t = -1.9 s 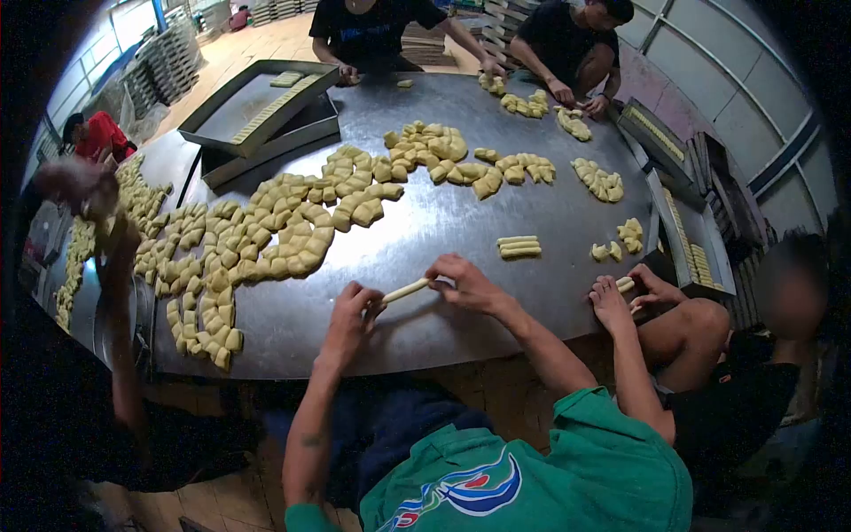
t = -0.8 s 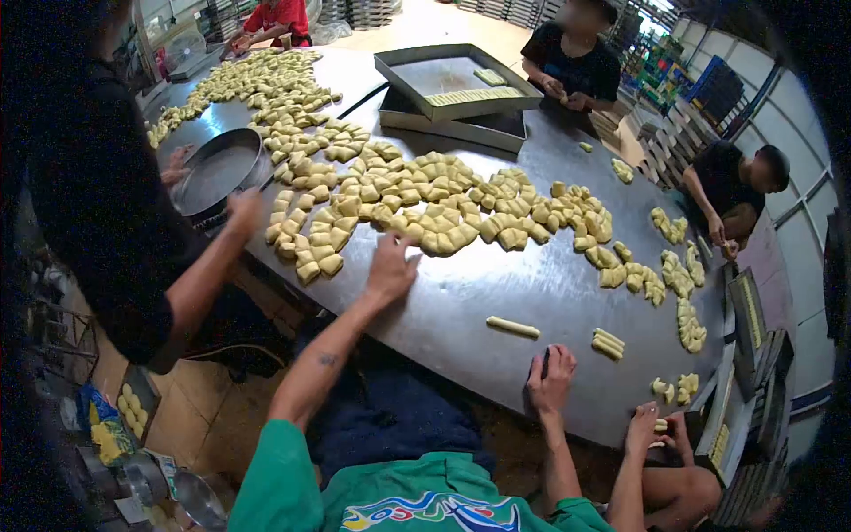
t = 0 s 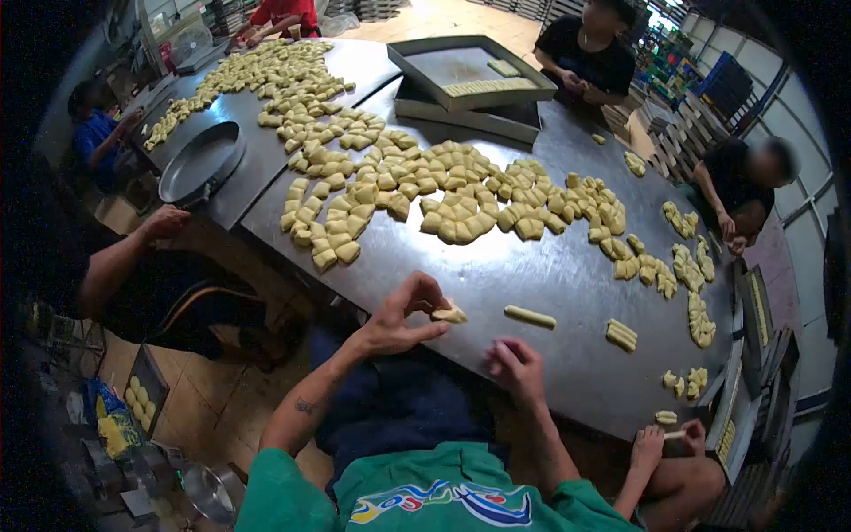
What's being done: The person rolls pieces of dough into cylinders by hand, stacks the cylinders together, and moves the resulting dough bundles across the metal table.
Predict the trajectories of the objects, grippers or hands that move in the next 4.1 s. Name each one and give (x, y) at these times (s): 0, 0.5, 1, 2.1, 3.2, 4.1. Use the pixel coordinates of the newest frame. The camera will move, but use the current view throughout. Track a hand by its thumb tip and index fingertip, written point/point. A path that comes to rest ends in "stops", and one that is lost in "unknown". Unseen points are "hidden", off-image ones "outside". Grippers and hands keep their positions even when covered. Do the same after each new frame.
pale yellow dough piece: (449, 314) (463, 324) (484, 352) (474, 354) (479, 352) (472, 346)
left hand: (444, 318)/(439, 295) (455, 329)/(461, 315) (476, 347)/(481, 344) (460, 350)/(447, 340) (464, 362)/(455, 337) (472, 334)/(451, 324)
right hand: (499, 348)/(496, 343) (467, 330)/(462, 322) (482, 343)/(487, 339) (490, 355)/(497, 362) (484, 361)/(513, 357) (483, 341)/(513, 348)

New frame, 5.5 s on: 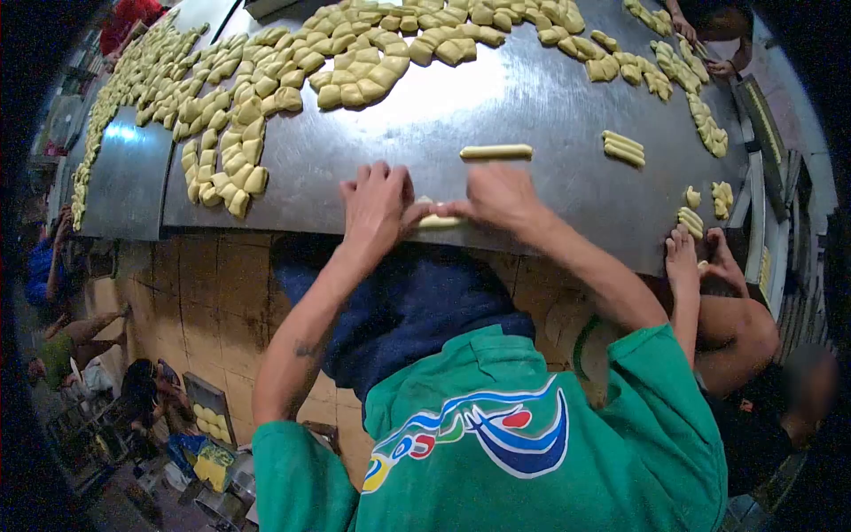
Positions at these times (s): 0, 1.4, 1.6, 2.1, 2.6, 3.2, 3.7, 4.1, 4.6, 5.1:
pale yellow dough piece: (436, 217) (435, 208) (437, 206) (441, 202) (496, 140) stops
pale yellow dough piece: (328, 96) (328, 96) (328, 96) (328, 96) (328, 96) (328, 96) (328, 96) (326, 97) (309, 186) (419, 263)
left hand: (429, 204)/(402, 194) (419, 204)/(390, 190) (419, 196)/(391, 189) (410, 196)/(400, 189) (464, 149)/(463, 141) (470, 145)/(470, 135) (481, 155)/(475, 127) (332, 95)/(312, 103) (308, 183)/(285, 184) (376, 281)/(363, 252)
right hand: (438, 216)/(486, 199) (444, 197)/(496, 193) (448, 195)/(492, 196) (465, 182)/(492, 187) (531, 139)/(525, 131) (528, 140)/(524, 132) (522, 140)/(524, 131) (549, 120)/(544, 124) (498, 164)/(493, 170) (412, 237)/(415, 229)

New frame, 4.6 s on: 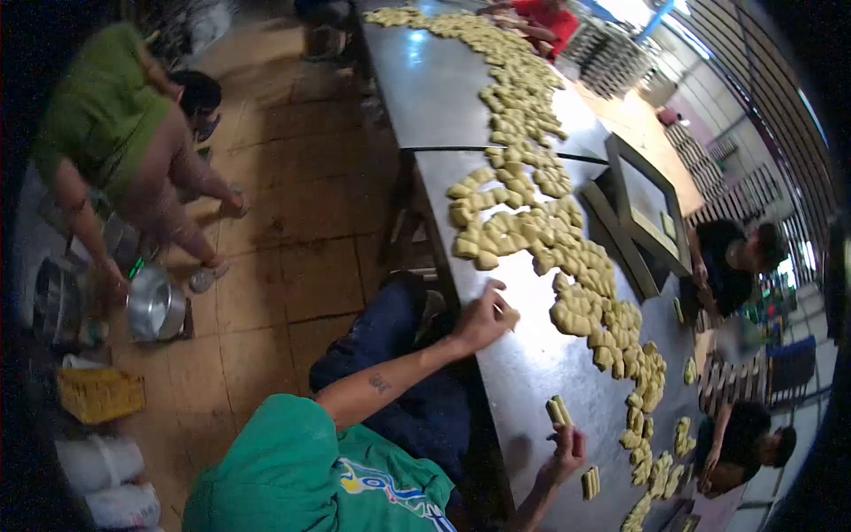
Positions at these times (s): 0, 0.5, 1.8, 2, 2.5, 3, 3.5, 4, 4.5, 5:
pale yellow dough piece: (508, 317) (507, 422) (511, 420) (512, 418) (516, 420) (495, 417) (521, 430) (522, 421) stops
left hand: (514, 318)/(504, 296) (508, 409)/(513, 390) (503, 418)/(503, 412) (506, 412)/(508, 411) (509, 409)/(516, 410) (495, 409)/(500, 408) (529, 423)/(521, 417) (526, 414)/(524, 399) (516, 417)/(516, 398) (532, 402)/(525, 384)
right hand: (572, 428)/(564, 427) (524, 410)/(521, 407) (524, 413)/(515, 418) (528, 412)/(520, 413) (535, 417)/(526, 423) (510, 415)/(508, 415) (529, 429)/(526, 433) (529, 424)/(527, 440) (517, 430)/(529, 441) (531, 407)/(536, 435)

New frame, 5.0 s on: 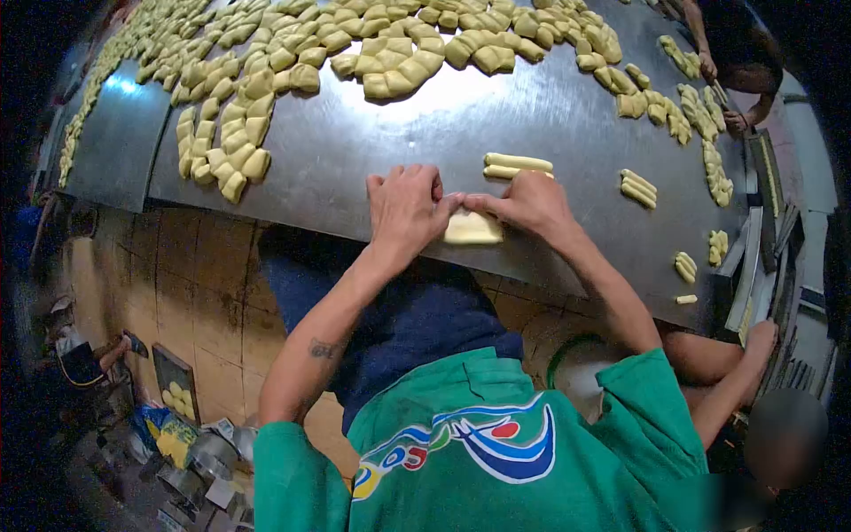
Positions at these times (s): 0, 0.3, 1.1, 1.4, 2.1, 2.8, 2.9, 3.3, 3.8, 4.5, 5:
pale yellow dough piece: (472, 229) (470, 224) (477, 229) (476, 226) (472, 220) (473, 219) (471, 220) (477, 217) (525, 158) stops
left hand: (463, 202)/(432, 196) (471, 228)/(438, 203) (457, 215)/(428, 203) (462, 221)/(432, 201) (450, 218)/(418, 201) (449, 211)/(419, 195) (453, 210)/(420, 195) (445, 225)/(429, 206) (494, 166)/(495, 155) (492, 155)/(494, 140) (509, 184)/(512, 146)
right hand: (469, 206)/(518, 214) (484, 236)/(511, 219) (484, 228)/(529, 234) (474, 223)/(518, 217) (480, 207)/(506, 189) (490, 202)/(526, 210) (491, 205)/(523, 213) (504, 203)/(516, 202) (562, 166)/(558, 157) (555, 165)/(551, 152) (525, 186)/(530, 151)

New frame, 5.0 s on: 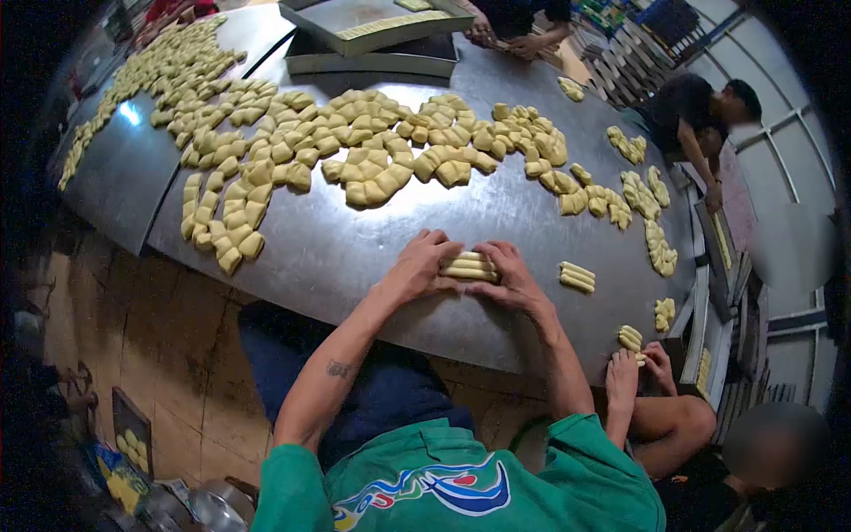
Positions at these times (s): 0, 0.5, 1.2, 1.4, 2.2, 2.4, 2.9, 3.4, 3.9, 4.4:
pale yellow dough cylinder: (468, 274) (464, 327) (616, 265) (598, 269) stops
pale yellow dough piece: (469, 265) (466, 319) (615, 257) (600, 265) stops
pale yellow dough piece: (471, 257) (466, 310) (615, 249) (603, 261) stops
pale yellow dough piece: (355, 193) (355, 193) (355, 193) (355, 193) (355, 193) (353, 189) (320, 286) (339, 318) (319, 320) (360, 278)
left hand: (459, 282)/(462, 251) (461, 338)/(458, 316) (381, 297)/(389, 296) (317, 317)/(326, 315) (339, 257)/(335, 252) (359, 196)/(352, 195) (313, 290)/(304, 275) (325, 324)/(329, 309) (320, 337)/(326, 313) (359, 278)/(362, 276)
right hand: (473, 284)/(477, 254) (493, 321)/(487, 307) (635, 255)/(632, 257) (628, 264)/(628, 272) (577, 237)/(576, 251) (483, 283)/(483, 275) (405, 318)/(400, 325) (344, 333)/(340, 310) (326, 317)/(324, 298) (358, 272)/(363, 281)

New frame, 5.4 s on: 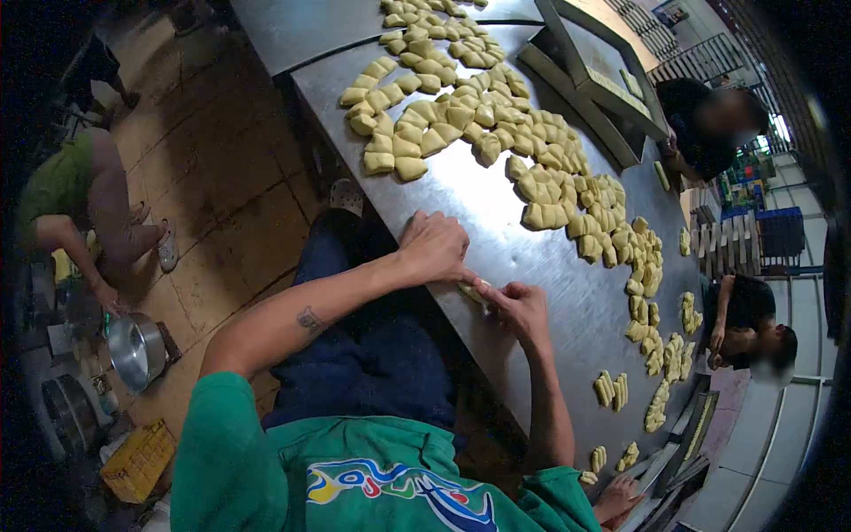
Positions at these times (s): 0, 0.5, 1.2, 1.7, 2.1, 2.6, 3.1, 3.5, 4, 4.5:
pale yellow dough piece: (473, 291) (476, 289) (477, 289) (476, 286) (479, 288) (480, 282) (479, 280) (477, 275) (480, 275) (513, 258)
left hand: (471, 284)/(451, 263) (476, 292)/(460, 259) (476, 281)/(455, 251) (473, 279)/(455, 258) (481, 268)/(466, 245) (480, 273)/(464, 245) (476, 269)/(457, 247) (479, 267)/(459, 240) (477, 251)/(464, 233) (493, 247)/(492, 239)
right hand: (482, 287)/(495, 306) (484, 289)/(508, 303) (490, 284)/(512, 309) (494, 295)/(516, 316) (482, 285)/(516, 305) (488, 278)/(518, 298) (495, 280)/(515, 304) (488, 269)/(526, 296) (509, 275)/(521, 296) (531, 284)/(539, 274)

